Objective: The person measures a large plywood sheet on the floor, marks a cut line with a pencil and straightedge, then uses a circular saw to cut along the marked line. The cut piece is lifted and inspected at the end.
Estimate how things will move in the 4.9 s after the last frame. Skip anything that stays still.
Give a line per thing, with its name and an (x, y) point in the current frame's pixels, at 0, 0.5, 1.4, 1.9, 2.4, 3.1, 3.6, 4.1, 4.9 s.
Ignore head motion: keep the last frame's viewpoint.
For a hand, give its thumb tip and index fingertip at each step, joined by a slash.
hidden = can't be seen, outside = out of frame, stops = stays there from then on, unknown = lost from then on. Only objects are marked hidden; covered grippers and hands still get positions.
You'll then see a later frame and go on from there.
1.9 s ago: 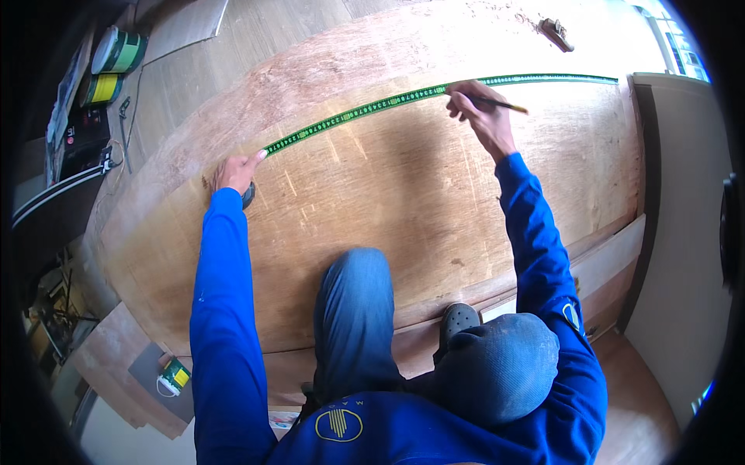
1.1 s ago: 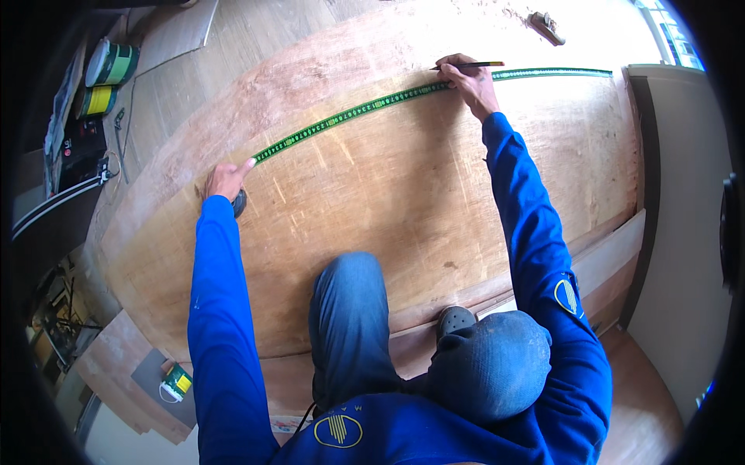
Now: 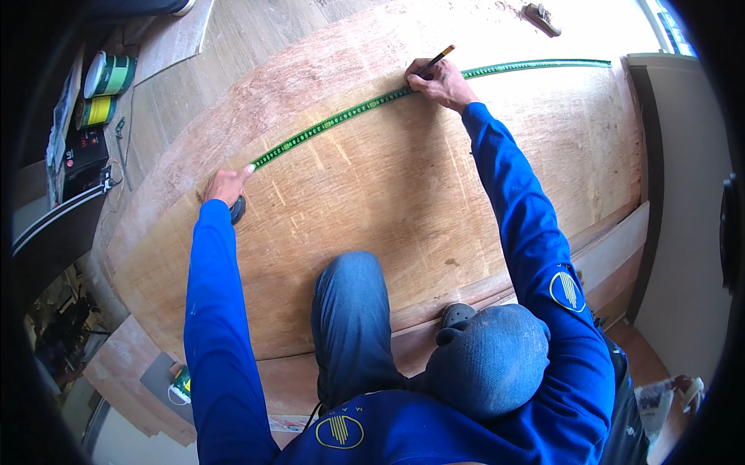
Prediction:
tape measure with black case and green blade: (236, 208) (237, 208) (237, 208) (237, 208) (237, 209) (243, 273) (293, 372) (306, 349) (244, 315)
black and yellow pencil: (434, 60) (434, 60) (435, 61) (436, 62) (437, 61) (513, 304) (524, 327) (509, 323) (491, 317)
left hand: (250, 165)/(235, 193) (251, 166)/(236, 193) (251, 167)/(236, 193) (250, 167)/(235, 193) (251, 166)/(236, 192) (249, 243)/(243, 252) (292, 354)/(285, 290) (306, 320)/(298, 254) (243, 284)/(226, 255)
right hand: (407, 79)/(408, 80) (408, 78)/(409, 81) (408, 78)/(408, 78) (409, 77)/(409, 79) (415, 69)/(417, 70) (508, 281)/(501, 273) (527, 302)/(523, 294) (483, 325)/(480, 321) (480, 317)/(488, 321)

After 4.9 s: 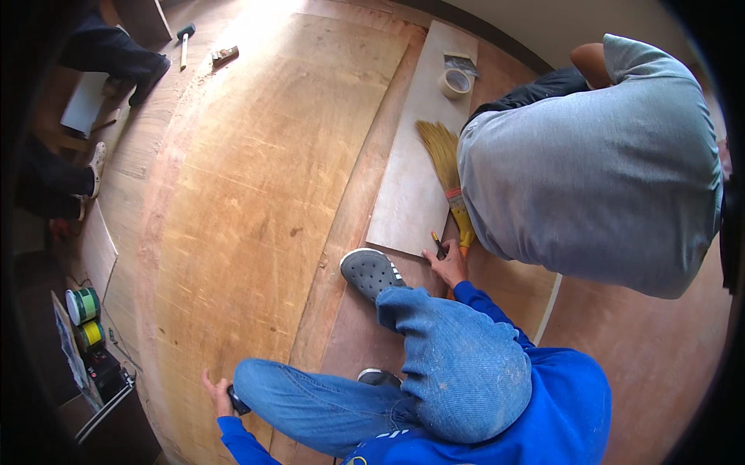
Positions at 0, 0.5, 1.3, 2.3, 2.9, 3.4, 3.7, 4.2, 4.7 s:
tape measure with black case and green blade: (237, 401) (242, 387) (250, 364) (249, 368) (249, 368) (249, 368) hidden hidden hidden
black and yellow pencil: (438, 243) (447, 241) (438, 217) (222, 226) (221, 222) (218, 227) (234, 223) (197, 408) outside
left hand: (223, 379)/(206, 368) (256, 352)/(224, 343) (266, 354)/(244, 347) (461, 403)/(462, 391) (483, 353)/(483, 346) (378, 424)/(379, 423) (363, 425)/(368, 428) outside outside
right hand: (425, 252)/(444, 248) (431, 248)/(442, 239) (436, 228)/(448, 231) (240, 237)/(225, 219) (234, 232)/(225, 213) (231, 236)/(231, 220) (238, 228)/(241, 207) (202, 408)/(201, 406) outside

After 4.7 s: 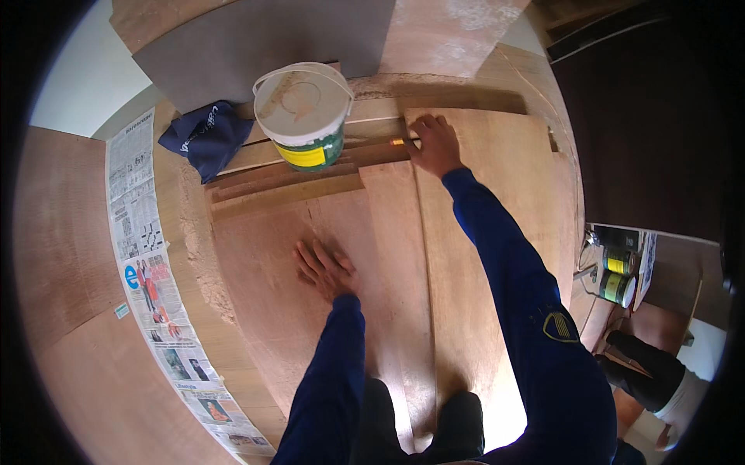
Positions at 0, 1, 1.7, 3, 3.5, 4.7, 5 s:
black and yellow pencil: (406, 141) (387, 109) (402, 92) (550, 377) (510, 427) (436, 430) (438, 427)
long wooden straightedge strip: (370, 108) (370, 108) (348, 91) (573, 294) (515, 415) (540, 451) (537, 454)
left hand: (337, 253)/(313, 241) (340, 261)/(318, 249) (340, 263)/(318, 251) (325, 241)/(300, 228) (363, 350)/(359, 334) (532, 450)/(530, 447) (529, 452)/(526, 449)
right hand: (411, 140)/(411, 127) (394, 114)/(390, 93) (416, 86)/(402, 69) (558, 366)/(569, 357) (498, 435)/(501, 426) (430, 434)/(433, 433) (431, 431)/(436, 429)

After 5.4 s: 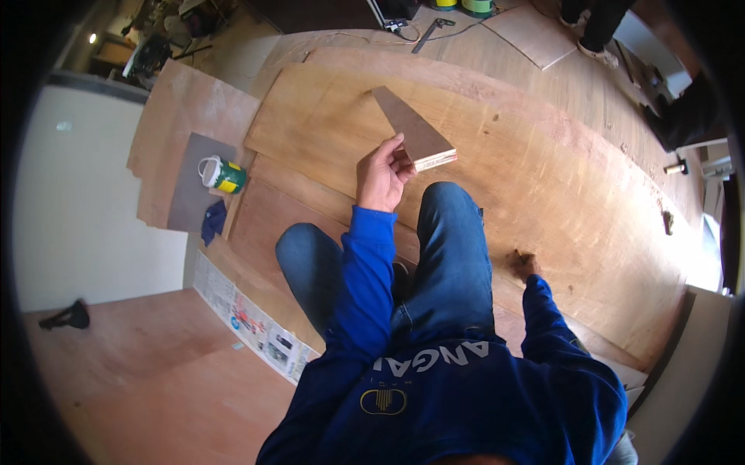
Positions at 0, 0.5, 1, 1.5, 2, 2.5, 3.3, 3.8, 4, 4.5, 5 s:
black and yellow pencil: (518, 256) (518, 253) (514, 252) (513, 252) (514, 253) (540, 241) (562, 288) (526, 288) (523, 300) (515, 332) (540, 327)
long wooden straightedge strip: (412, 127) (417, 119) (420, 117) (419, 119) (418, 122) (525, 143) (595, 237) (589, 248) stops
left hand: (395, 136)/(402, 140) (401, 128)/(407, 133) (382, 130)/(408, 133) (385, 130)/(403, 135) (395, 133)/(403, 133) (508, 170)/(526, 165) (601, 205)/(603, 193) (611, 375)/(628, 364) (614, 300)/(623, 306) (522, 195)/(538, 163) (569, 185)/(562, 162)
right hand: (510, 264)/(524, 260) (509, 263)/(522, 262) (509, 263)/(515, 265) (508, 263)/(516, 264) (506, 260)/(514, 266) (535, 239)/(521, 244) (549, 293)/(565, 294) (515, 294)/(529, 292) (503, 302)/(514, 298) (502, 337)/(508, 333) (533, 322)/(544, 330)

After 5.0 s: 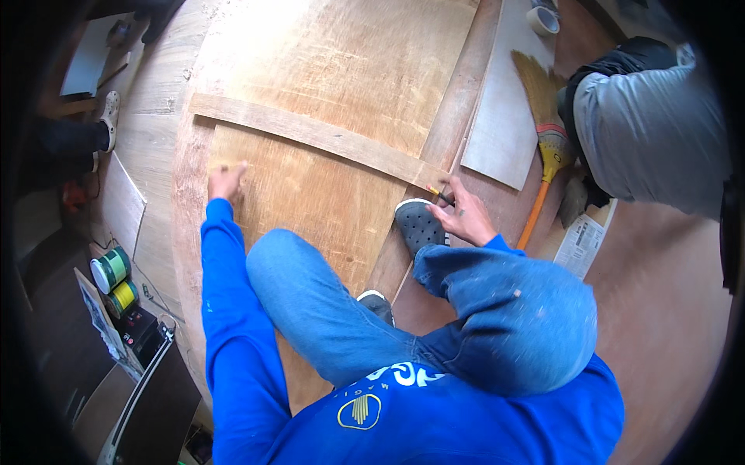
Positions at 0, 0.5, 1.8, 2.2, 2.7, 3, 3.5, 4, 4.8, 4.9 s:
black and yellow pencil: (440, 194) (442, 177) (440, 187) (438, 186) (437, 187) (439, 188) (442, 185) (439, 186) (442, 179) (456, 172)
long wooden straightedge strip: (320, 135) (319, 134) (328, 130) (341, 135) (341, 136) (338, 134) (322, 127) (336, 131) (332, 127) (324, 121)
left hand: (248, 163)/(228, 169) (275, 107)/(236, 136) (273, 113)/(230, 140) (273, 109)/(236, 132) (272, 110)/(236, 132) (272, 111)/(238, 131) (275, 113)/(241, 133) (272, 110)/(236, 123) (316, 139)/(255, 126) (318, 139)/(256, 125)
right hand: (432, 214)/(445, 183) (434, 198)/(441, 167) (436, 198)/(444, 165) (432, 200)/(441, 164) (432, 199)/(441, 164) (434, 199)/(442, 165) (438, 196)/(445, 162) (435, 198)/(442, 165) (436, 193)/(446, 160) (445, 174)/(452, 149)

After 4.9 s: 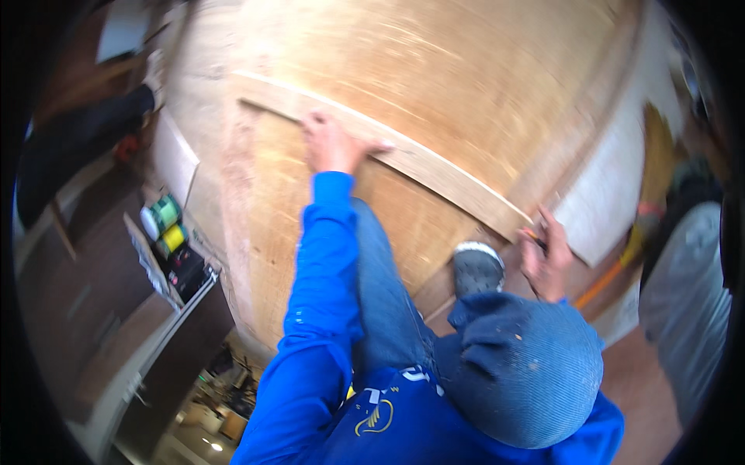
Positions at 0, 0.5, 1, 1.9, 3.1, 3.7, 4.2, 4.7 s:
black and yellow pencil: (534, 236) (320, 46) (287, 70) (405, 99) (322, 87) (465, 150) (547, 214) (480, 173)
long wooden straightedge strip: (390, 145) (372, 137) (366, 128) (381, 138) (367, 126) (393, 145) (396, 146) (380, 137)
left hand: (386, 144)/(311, 114) (395, 147)/(320, 112) (396, 148)/(324, 112) (392, 144)/(322, 113) (400, 150)/(331, 115) (391, 141)/(321, 108) (390, 141)/(315, 106) (390, 144)/(321, 111)
right hand: (521, 232)/(540, 206) (311, 50)/(309, 54) (282, 77)/(281, 73) (402, 103)/(390, 92) (318, 89)/(309, 83) (455, 151)/(445, 143) (544, 215)/(537, 203) (473, 173)/(460, 161)

